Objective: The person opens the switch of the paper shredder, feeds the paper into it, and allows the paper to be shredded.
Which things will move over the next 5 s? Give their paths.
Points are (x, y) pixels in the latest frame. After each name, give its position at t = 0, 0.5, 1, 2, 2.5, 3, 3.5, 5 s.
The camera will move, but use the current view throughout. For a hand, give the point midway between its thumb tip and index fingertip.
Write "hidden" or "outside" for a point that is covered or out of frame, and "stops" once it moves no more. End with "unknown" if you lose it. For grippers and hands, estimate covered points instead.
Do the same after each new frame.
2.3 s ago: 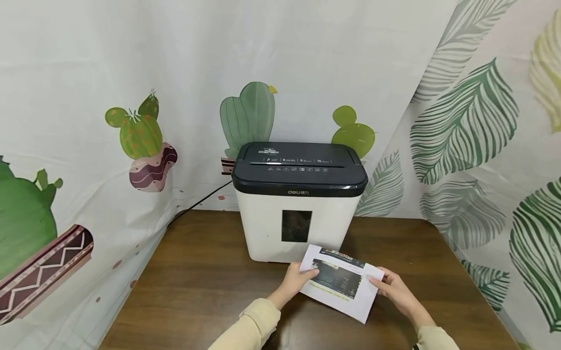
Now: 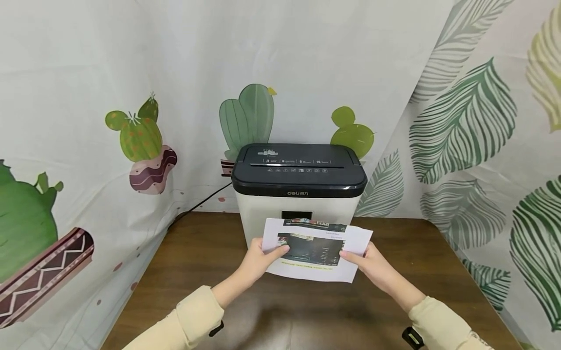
printed paper sheet: (314, 250) (310, 240) (302, 224) (302, 176) (301, 152) (301, 137) (300, 139) (299, 154)
left hand: (290, 247) (283, 236) (274, 222) (264, 175) (264, 149) (266, 134) (267, 136) (268, 154)
right hand: (341, 248) (341, 237) (345, 222) (349, 170) (351, 148) (348, 135) (345, 137) (339, 155)

